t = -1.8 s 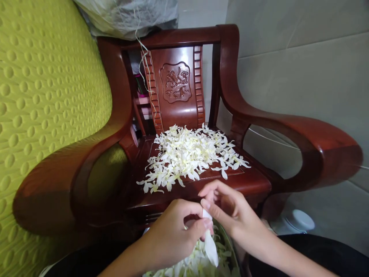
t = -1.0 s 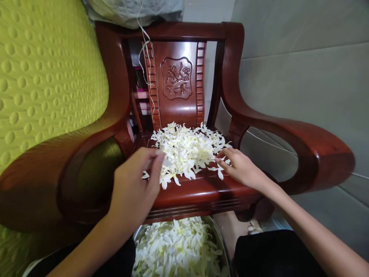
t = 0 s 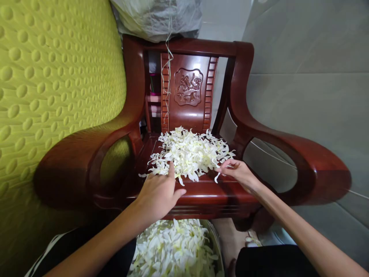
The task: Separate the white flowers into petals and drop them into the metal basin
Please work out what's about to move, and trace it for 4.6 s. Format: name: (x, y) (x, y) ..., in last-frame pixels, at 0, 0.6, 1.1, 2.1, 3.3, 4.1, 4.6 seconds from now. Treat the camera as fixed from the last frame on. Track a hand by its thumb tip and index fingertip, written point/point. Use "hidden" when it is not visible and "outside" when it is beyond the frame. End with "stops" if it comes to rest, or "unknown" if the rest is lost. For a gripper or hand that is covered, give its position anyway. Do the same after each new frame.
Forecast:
white flower: (220, 171) (195, 185) (201, 186) (196, 190) (199, 203) stops
left hand: (183, 192)/(175, 167) (187, 185)/(182, 198) (189, 189)/(183, 205) (181, 187)/(176, 202) (194, 222)/(189, 225) (185, 184)/(181, 195) (191, 193)/(190, 201)
right hand: (217, 169)/(221, 171) (194, 185)/(197, 183) (198, 188)/(201, 184) (193, 189)/(197, 192) (198, 210)/(188, 205) (202, 188)/(201, 170) (203, 196)/(199, 201)

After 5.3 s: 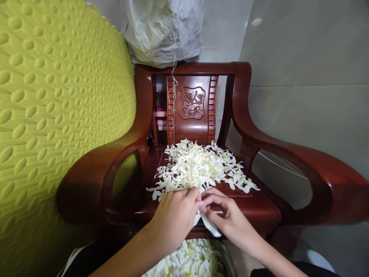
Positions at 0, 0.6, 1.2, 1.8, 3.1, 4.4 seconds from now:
white flower: (204, 218) (195, 220) (202, 215) (207, 212) (211, 199) (216, 209)
left hand: (198, 200)/(199, 206) (190, 210)/(198, 216) (204, 199)/(210, 207) (203, 194)/(201, 198) (199, 195)/(193, 208) (202, 209)/(203, 219)
right hand: (201, 206)/(201, 213) (203, 215)/(196, 218) (210, 212)/(202, 206) (205, 211)/(203, 205) (214, 193)/(218, 187) (212, 206)/(216, 198)

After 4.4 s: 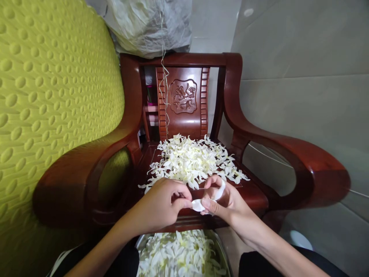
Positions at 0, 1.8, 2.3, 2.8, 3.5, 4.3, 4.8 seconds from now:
white flower: (205, 202) (183, 224) (191, 219) (200, 204) (197, 206) (204, 203) (206, 200)
right hand: (200, 200)/(205, 192) (180, 229)/(183, 230) (188, 226)/(194, 228) (195, 207)/(199, 210) (193, 208)/(199, 200) (196, 204)/(196, 207) (201, 198)/(202, 208)

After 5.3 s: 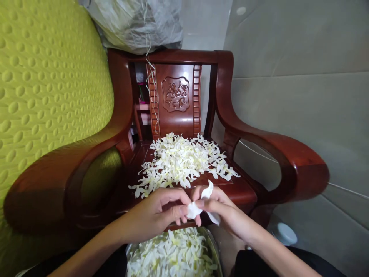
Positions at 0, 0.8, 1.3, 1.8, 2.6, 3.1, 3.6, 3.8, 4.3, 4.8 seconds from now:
white flower: (202, 204) (201, 207) (200, 212) (203, 204) (193, 211) (187, 209) (183, 196) (181, 202) (174, 206) (171, 198)
left hand: (192, 209)/(192, 222) (196, 214)/(192, 232) (202, 223)/(191, 232) (201, 218)/(200, 226) (191, 203)/(195, 207) (189, 200)/(191, 210) (186, 206)/(178, 191) (175, 199)/(169, 183) (172, 212)/(165, 183) (167, 202)/(165, 189)
right hand: (195, 204)/(196, 210) (194, 202)/(197, 217) (196, 208)/(197, 224) (197, 200)/(198, 215) (187, 206)/(187, 228) (201, 186)/(197, 190) (185, 203)/(185, 202) (188, 202)/(185, 196) (180, 211)/(182, 205) (183, 198)/(185, 196)

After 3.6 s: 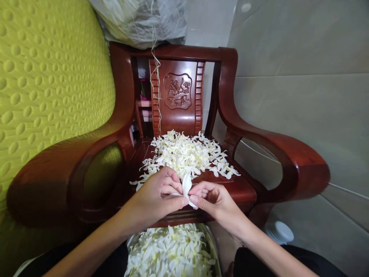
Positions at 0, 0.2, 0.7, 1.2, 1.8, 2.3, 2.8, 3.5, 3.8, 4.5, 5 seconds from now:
white flower: (187, 192) (185, 198) (179, 202) (175, 194) (173, 204) (171, 204) (180, 210) (174, 213) (178, 211) (187, 204) (179, 164)
left hand: (191, 203)/(182, 187) (179, 195)/(173, 179) (177, 207)/(169, 179) (172, 198)/(169, 185) (161, 203)/(157, 201) (148, 203)/(156, 205) (167, 212)/(169, 213) (169, 207)/(162, 221) (175, 214)/(168, 223) (183, 195)/(185, 203) (174, 167)/(176, 171)
right hand: (189, 199)/(189, 198) (192, 199)/(188, 193) (185, 207)/(186, 201) (187, 194)/(189, 193) (184, 225)/(205, 210) (182, 212)/(190, 210) (177, 215)/(183, 220) (172, 221)/(175, 224) (179, 218)/(181, 223) (187, 202)/(190, 210) (183, 167)/(186, 172)

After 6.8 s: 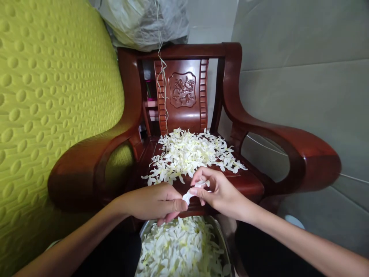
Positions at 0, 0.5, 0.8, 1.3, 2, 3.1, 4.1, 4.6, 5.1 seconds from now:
white flower: (192, 192) (187, 199) (180, 203) (172, 208) (172, 215) hidden hidden hidden hidden
white flower: hidden hidden hidden hidden hidden (149, 175) (184, 191) (191, 194) (196, 195)
left hand: (190, 205)/(168, 222) (183, 216)/(174, 229) (183, 194)/(172, 192) (181, 196)/(165, 209) (172, 200)/(161, 208) (151, 171)/(147, 170) (185, 185)/(182, 197) (182, 188)/(179, 202) (184, 199)/(181, 202)
right hand: (189, 191)/(195, 188) (186, 202)/(189, 193) (182, 209)/(181, 193) (169, 224)/(171, 222) (181, 213)/(174, 197) (213, 225)/(210, 219) (187, 186)/(188, 193) (186, 191)/(185, 187) (191, 191)/(189, 187)

